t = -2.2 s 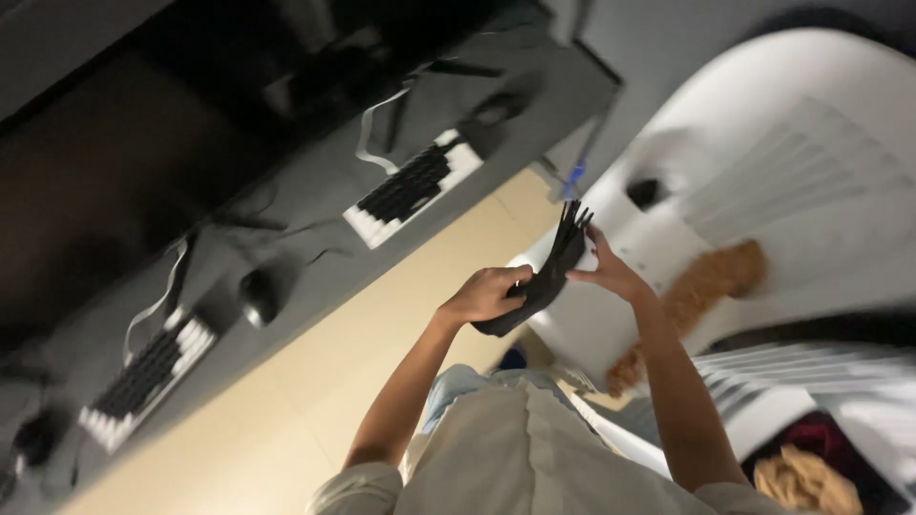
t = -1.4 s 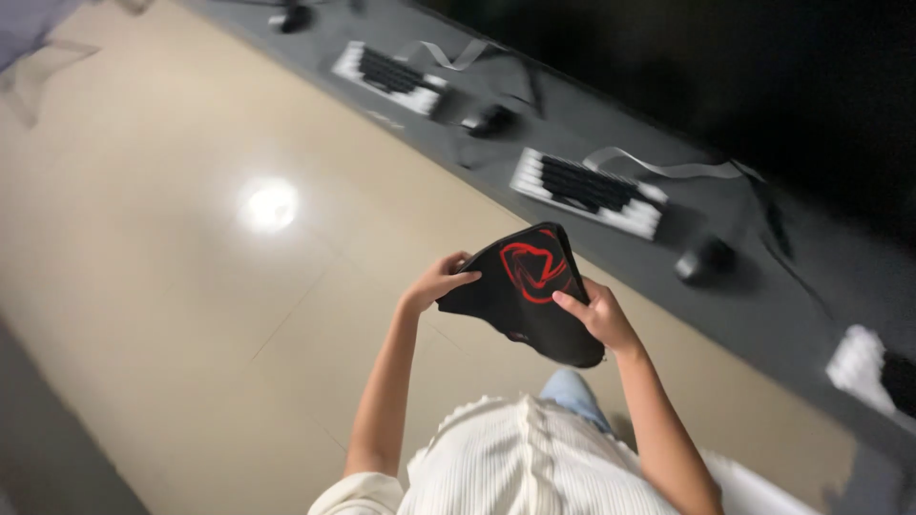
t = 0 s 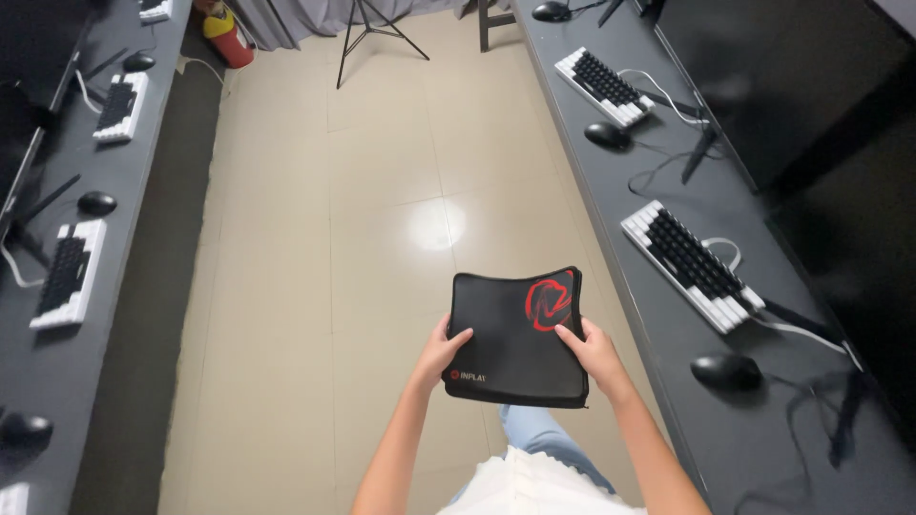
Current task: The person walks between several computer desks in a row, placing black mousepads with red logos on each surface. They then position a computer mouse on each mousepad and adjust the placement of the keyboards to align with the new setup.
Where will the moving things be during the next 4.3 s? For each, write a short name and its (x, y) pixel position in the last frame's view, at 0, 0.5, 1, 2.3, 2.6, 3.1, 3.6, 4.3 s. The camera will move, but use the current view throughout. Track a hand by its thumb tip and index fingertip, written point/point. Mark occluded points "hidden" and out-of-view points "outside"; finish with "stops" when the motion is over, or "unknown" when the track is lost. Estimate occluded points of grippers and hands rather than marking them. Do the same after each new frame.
stack of black mousepads with red logos: (515, 338) (503, 325) (535, 244) (676, 46) outside stops
left hand: (471, 331)/(467, 313) (448, 326)/(438, 309) (480, 275)/(469, 253) (586, 119)/(596, 128) (582, 103)/(600, 64) (551, 115)/(565, 81) (597, 106)/(604, 78) (622, 69)/(641, 83)
right hand: (559, 328)/(557, 324) (537, 314)/(536, 309) (567, 270)/(573, 271) (686, 166)/(687, 178) (572, 108)/(575, 103) (610, 92)/(632, 96) (603, 52)/(609, 35) (623, 83)/(643, 75)

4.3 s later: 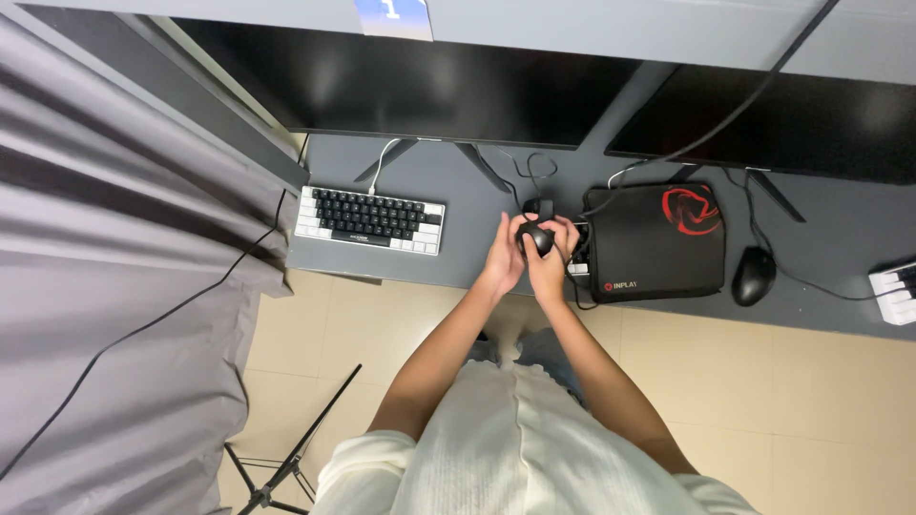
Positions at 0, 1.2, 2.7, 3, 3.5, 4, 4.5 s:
black mousepad with red logo: hidden hidden hidden hidden hidden (565, 218) (577, 267)
black wired mouse: (535, 236) (510, 259) (508, 251) (475, 227) stops
left hand: (508, 219)/(531, 219) (495, 237)/(495, 230) (449, 245)/(460, 241) (467, 248)/(467, 238) (482, 250)/(483, 249) (526, 256)/(510, 234) (519, 274)/(513, 269)
right hand: (526, 236)/(542, 226) (576, 230)/(570, 226) (511, 245)/(530, 234) (491, 266)/(506, 245) (614, 256)/(621, 246) (604, 237)/(633, 229) (616, 276)/(618, 271)

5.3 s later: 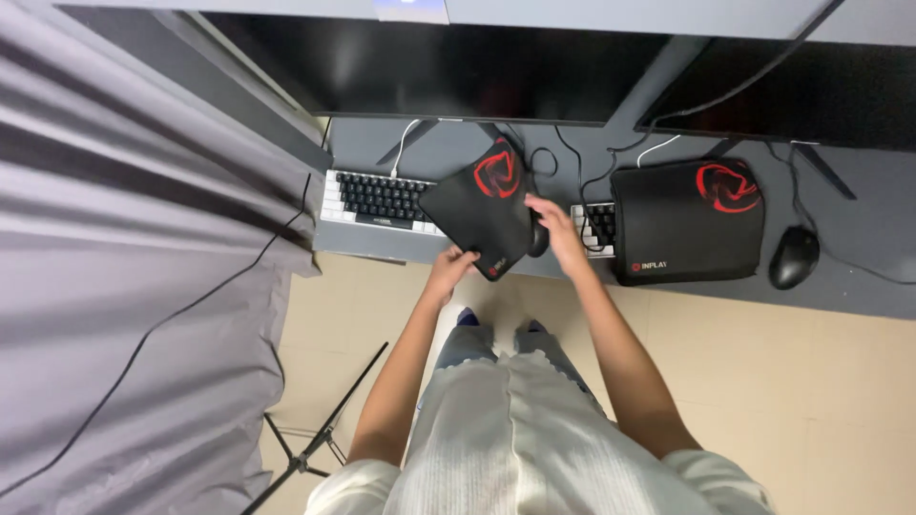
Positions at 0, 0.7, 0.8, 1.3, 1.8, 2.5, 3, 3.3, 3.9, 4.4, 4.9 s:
black mousepad with red logo: (481, 209) (481, 219) (476, 221) (462, 227) (476, 232) (493, 230) (494, 227) (513, 227) (513, 227) (513, 227) (533, 230)
black wired mouse: (538, 235) (541, 174) (531, 169) (510, 173) (489, 239) (527, 227) stops
black and white keyboard: (384, 202) (384, 202) (384, 202) (384, 202) (384, 202) (384, 202) (384, 202) (378, 233) (349, 234) (365, 225) (405, 212)
left hand: (477, 251)/(473, 255) (481, 268)/(488, 270) (480, 269)/(490, 270) (472, 274)/(480, 282) (483, 282)/(492, 288) (497, 277)/(503, 282) (494, 282)/(508, 294) (422, 256)/(429, 257) (377, 252)/(368, 247) (380, 250)/(373, 242) (474, 267)/(471, 262)
right hand: (540, 215)/(528, 204) (537, 199)/(539, 167) (527, 193)/(528, 160) (499, 194)/(527, 156) (484, 216)/(505, 193) (522, 176)/(518, 169) (516, 177)/(511, 162) (461, 251)/(460, 213) (428, 263)/(417, 207) (432, 259)/(423, 202) (493, 287)/(498, 251)

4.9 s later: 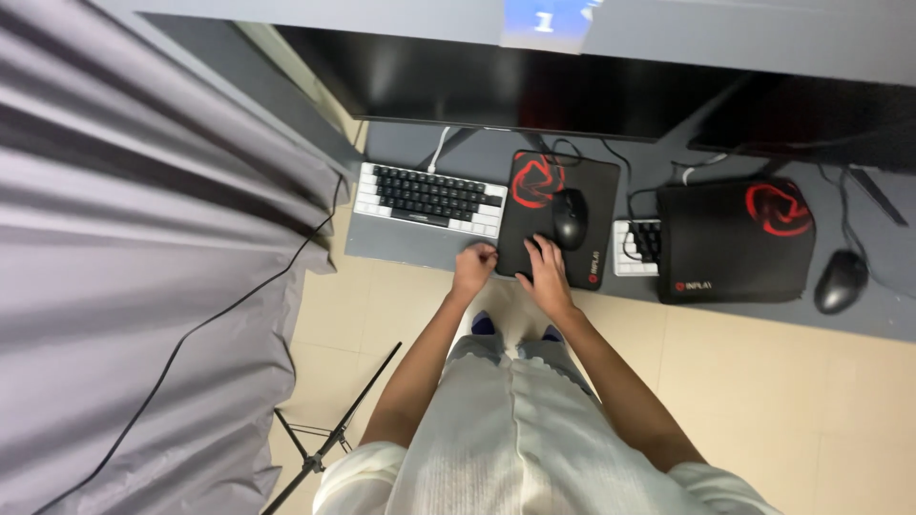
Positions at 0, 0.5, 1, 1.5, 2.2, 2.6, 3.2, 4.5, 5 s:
black mousepad with red logo: (558, 219) (559, 214) (558, 217) (568, 216) (582, 216) (583, 215) (578, 216) (596, 126) (596, 126)
left hand: (496, 254)/(493, 249) (501, 244)/(493, 246) (496, 247)/(489, 250) (494, 252)/(486, 253) (497, 251)/(489, 251) (505, 273)/(507, 267) (501, 271)/(503, 267) (511, 257)/(510, 256) (542, 237)/(541, 233)
right hand: (518, 275)/(526, 239) (529, 276)/(523, 253) (533, 279)/(527, 257) (565, 280)/(566, 277) (567, 281)/(568, 277) (558, 280)/(565, 277) (558, 278)/(564, 272) (592, 202)/(615, 187) (551, 233)/(559, 211)

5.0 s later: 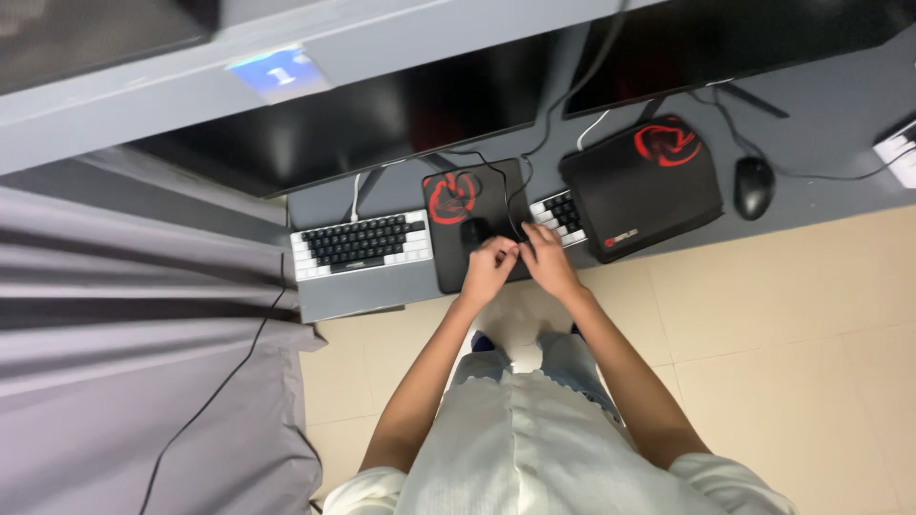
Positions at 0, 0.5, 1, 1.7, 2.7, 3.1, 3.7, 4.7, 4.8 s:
stack of black mousepads with red logos: (641, 187) (555, 207) (532, 203) (514, 178) (582, 199) stops
black mousepad with red logo: (478, 225) (478, 225) (478, 225) (478, 225) (478, 225) (442, 220) (434, 227) (425, 220) (425, 220)
left hand: (515, 250)/(513, 246) (522, 243)/(490, 227) (476, 216)/(467, 218) (475, 225)/(451, 209) (450, 236)/(459, 238) (408, 273)/(395, 263) (396, 283)/(391, 277) (465, 285)/(466, 275) (466, 284)/(465, 274)
right hand: (523, 245)/(525, 222) (606, 208)/(623, 187) (582, 193)/(599, 184) (565, 203)/(576, 189) (537, 203)/(536, 184) (489, 201)/(483, 189) (479, 195)/(475, 187) (483, 193)/(484, 187) (482, 193)/(485, 187)

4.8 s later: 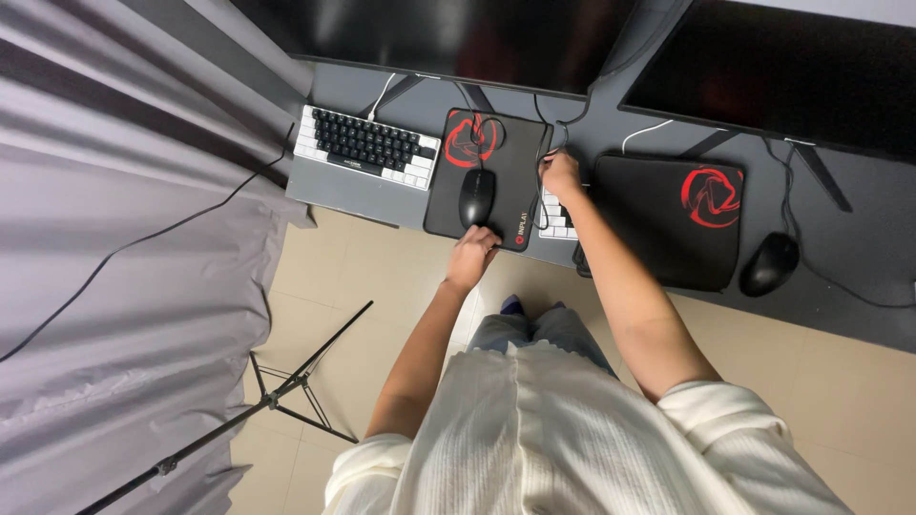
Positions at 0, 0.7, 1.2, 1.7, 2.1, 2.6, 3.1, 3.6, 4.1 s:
black mousepad with red logo: (488, 179) (485, 176) (590, 157) stops
black mousepad with red logo: hidden hidden hidden (600, 199) (599, 201) (619, 211) (605, 205) (604, 193) (658, 200)
black wired mouse: (769, 265) (769, 265) (769, 265) (769, 265) (769, 265) (726, 231) (700, 211) (683, 197) (765, 192)
left hand: (495, 252)/(498, 242) (489, 246)/(490, 243) (578, 258)/(580, 245) (536, 216)/(521, 203) (533, 185)/(524, 182) (576, 199)/(584, 159) (594, 190)/(591, 172) (606, 173)/(606, 143) (617, 196)/(609, 178)
right hand: (543, 162)/(549, 157) (536, 166)/(543, 159) (690, 222)/(707, 208) (652, 227)/(666, 227) (645, 237)/(645, 228) (666, 224)/(670, 212) (681, 206)/(680, 203) (621, 217)/(652, 180) (745, 201)/(773, 170)

